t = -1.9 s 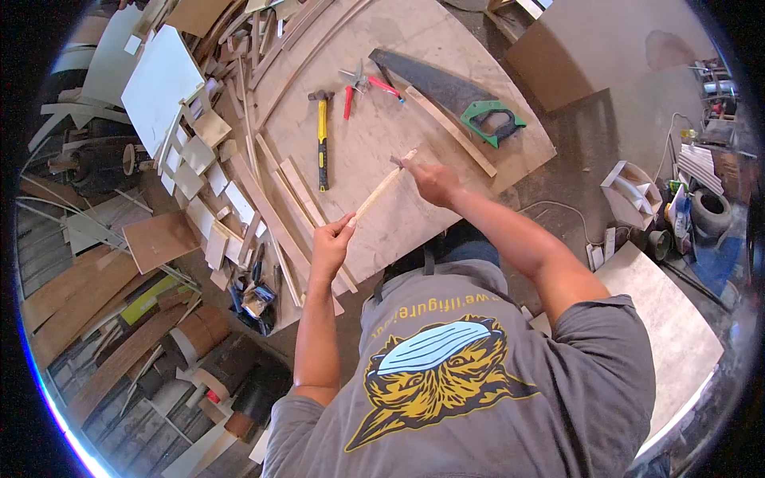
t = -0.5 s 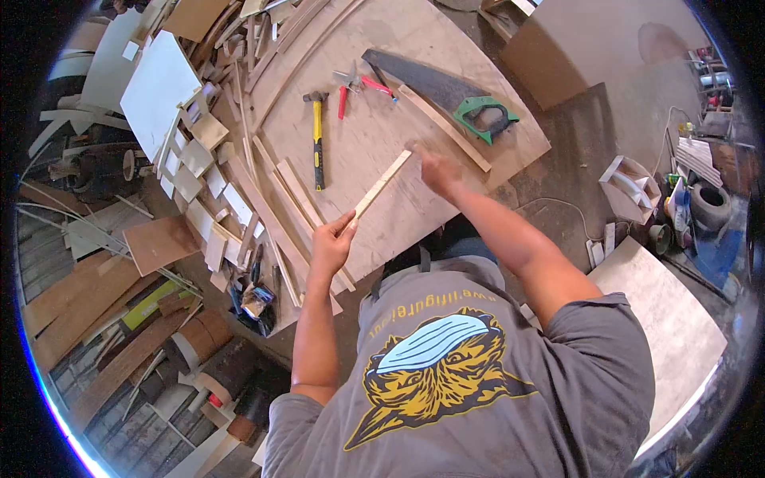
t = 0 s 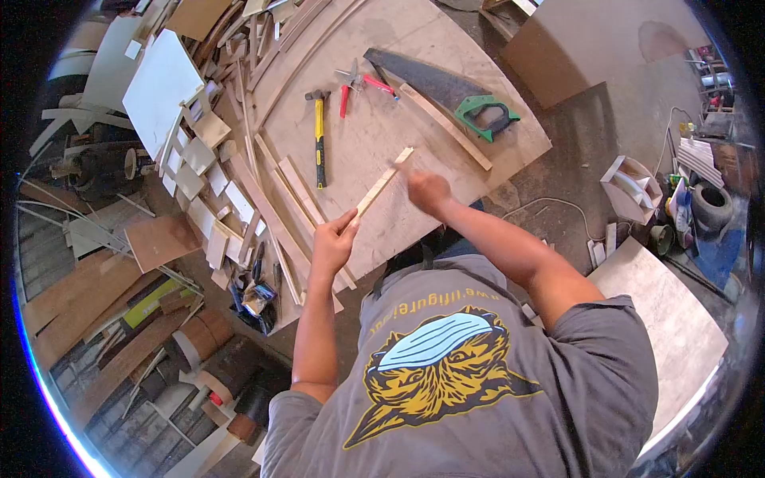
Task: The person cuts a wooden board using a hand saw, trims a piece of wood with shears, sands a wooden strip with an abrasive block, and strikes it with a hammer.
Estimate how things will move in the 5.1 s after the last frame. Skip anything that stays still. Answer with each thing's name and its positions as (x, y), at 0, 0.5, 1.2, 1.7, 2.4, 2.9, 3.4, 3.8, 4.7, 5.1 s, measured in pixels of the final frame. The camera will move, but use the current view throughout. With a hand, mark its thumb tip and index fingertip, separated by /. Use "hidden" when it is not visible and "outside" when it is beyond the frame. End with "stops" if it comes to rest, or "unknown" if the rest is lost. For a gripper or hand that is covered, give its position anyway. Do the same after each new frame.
pale wooden strip: (380, 184) (380, 190) (378, 192) (379, 198) (380, 202) (378, 202) (375, 190) (341, 149) (346, 187) (346, 189)
small dark abrasive block: (399, 167) (405, 163) (360, 221) (374, 207) (396, 178) (419, 154) (417, 144) (379, 148) (393, 153) (390, 160)
left hand: (355, 224)/(353, 211) (362, 228)/(359, 213) (341, 224)/(335, 209) (347, 229)/(339, 210) (347, 232)/(343, 221) (344, 234)/(342, 224) (340, 226)/(340, 216) (377, 205)/(366, 194) (325, 192)/(329, 187) (322, 198)/(327, 194)
right hand: (406, 190)/(387, 173) (414, 184)/(397, 165) (386, 232)/(362, 215) (391, 225)/(370, 204) (417, 193)/(396, 173) (429, 168)/(416, 150) (428, 160)/(419, 146) (375, 163)/(371, 164) (407, 169)/(394, 152) (395, 167)/(384, 159)

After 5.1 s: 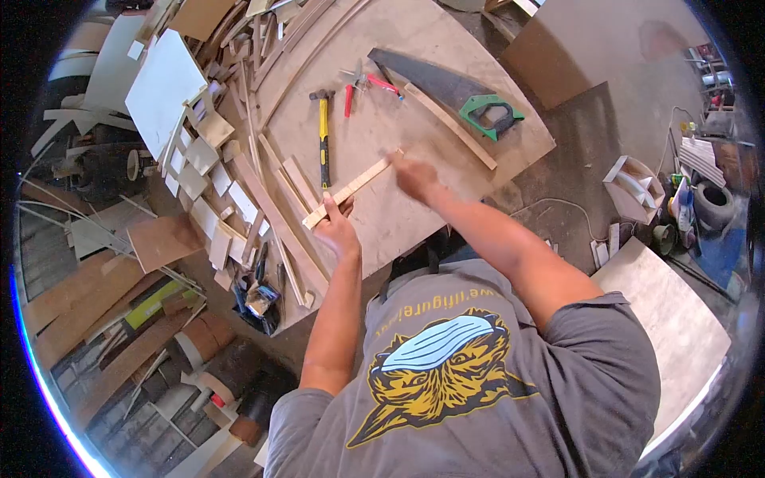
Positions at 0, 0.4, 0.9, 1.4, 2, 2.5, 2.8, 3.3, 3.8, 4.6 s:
pale wooden strip: (351, 188) (351, 188) (353, 189) (354, 195) (362, 198) (354, 187) (354, 188) (354, 189) (350, 191) (346, 148)
small dark abrasive block: (396, 159) (382, 162) (401, 149) (396, 160) (393, 167) (399, 158) (394, 158) (402, 153) (394, 160) (423, 84)
left hand: (327, 196)/(333, 192) (324, 198)/(334, 199) (327, 198)/(333, 196) (325, 211)/(330, 212) (332, 213)/(338, 214) (340, 195)/(334, 197) (341, 194)/(336, 196) (340, 196)/(335, 198) (338, 199)/(333, 201) (352, 143)/(347, 148)
right hand: (400, 166)/(389, 158) (402, 174)/(389, 161) (410, 164)/(397, 151) (402, 177)/(392, 162) (412, 183)/(396, 163) (411, 173)/(398, 158) (411, 168)/(399, 153) (407, 160)/(401, 155) (405, 176)/(392, 160) (429, 92)/(432, 86)

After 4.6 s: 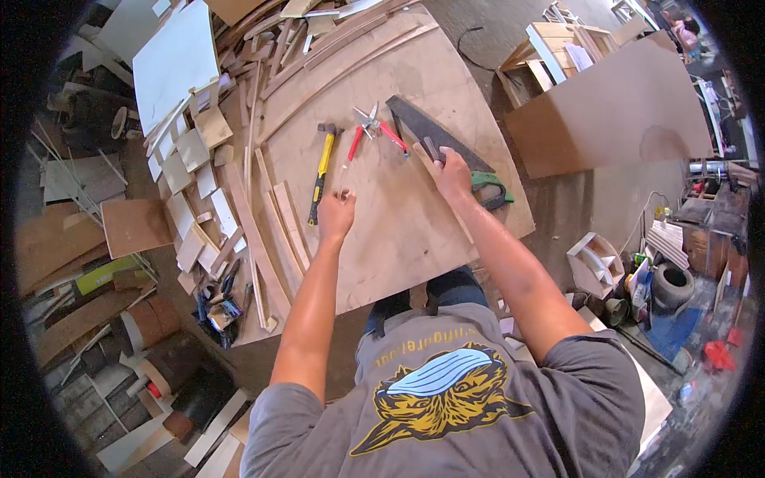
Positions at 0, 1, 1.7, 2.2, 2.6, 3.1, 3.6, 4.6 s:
pale wooden strip: (344, 195) (375, 177) (417, 173) (382, 183) (290, 212) (293, 216) (297, 222) (237, 267)
tan wooden strip: (440, 185) (440, 185) (429, 197) (390, 205) (289, 220) (295, 221) (300, 228) (244, 274)
small dark abrasive block: (434, 151) (434, 149) (452, 143) (400, 164) hidden hidden hidden hidden
yellow-handled hammer: (323, 170) (323, 170) (323, 170) (323, 170) (323, 170) (323, 170) (324, 176) (238, 222)
red-handled shears: (372, 128) (372, 128) (372, 128) (372, 128) (372, 128) (372, 128) (369, 128) (253, 182)
left hand: (352, 193)/(345, 194) (393, 135)/(386, 153) (426, 158)/(414, 161) (389, 151)/(382, 163) (314, 182)/(305, 189) (322, 189)/(313, 194) (324, 196)/(316, 203) (239, 232)/(237, 242)
right hand: (437, 160)/(441, 154) (450, 159)/(447, 152) (462, 152)/(463, 146) (397, 170)/(399, 162) (412, 172)/(421, 154) (392, 140)/(400, 136) (382, 135)/(390, 132) (256, 194)/(263, 193)

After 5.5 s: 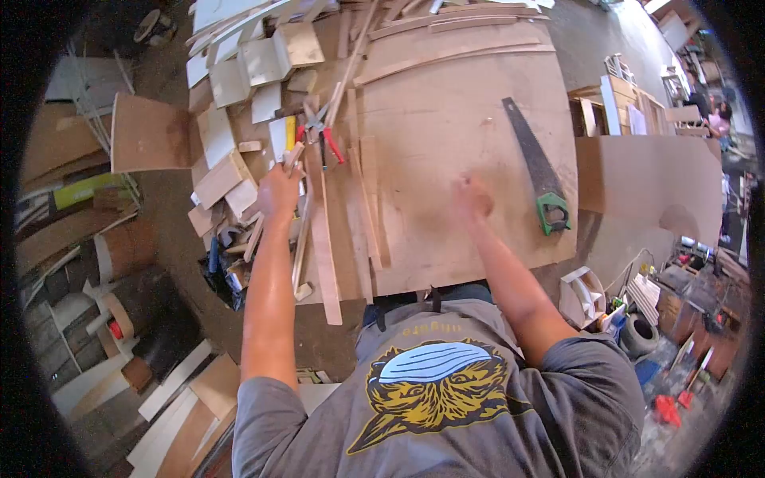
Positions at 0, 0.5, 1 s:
pale wooden strip: (270, 203) (308, 203) (433, 261)
tan wooden strip: (268, 210) (306, 211) (434, 267)
green-handled hand saw: (538, 166) (539, 166) (438, 160)
left hand: (299, 169)/(285, 174) (343, 163)/(321, 171) (464, 202)/(433, 219)
right hand: (452, 183)/(465, 181) (541, 212)/(551, 205) (465, 227)/(467, 215)

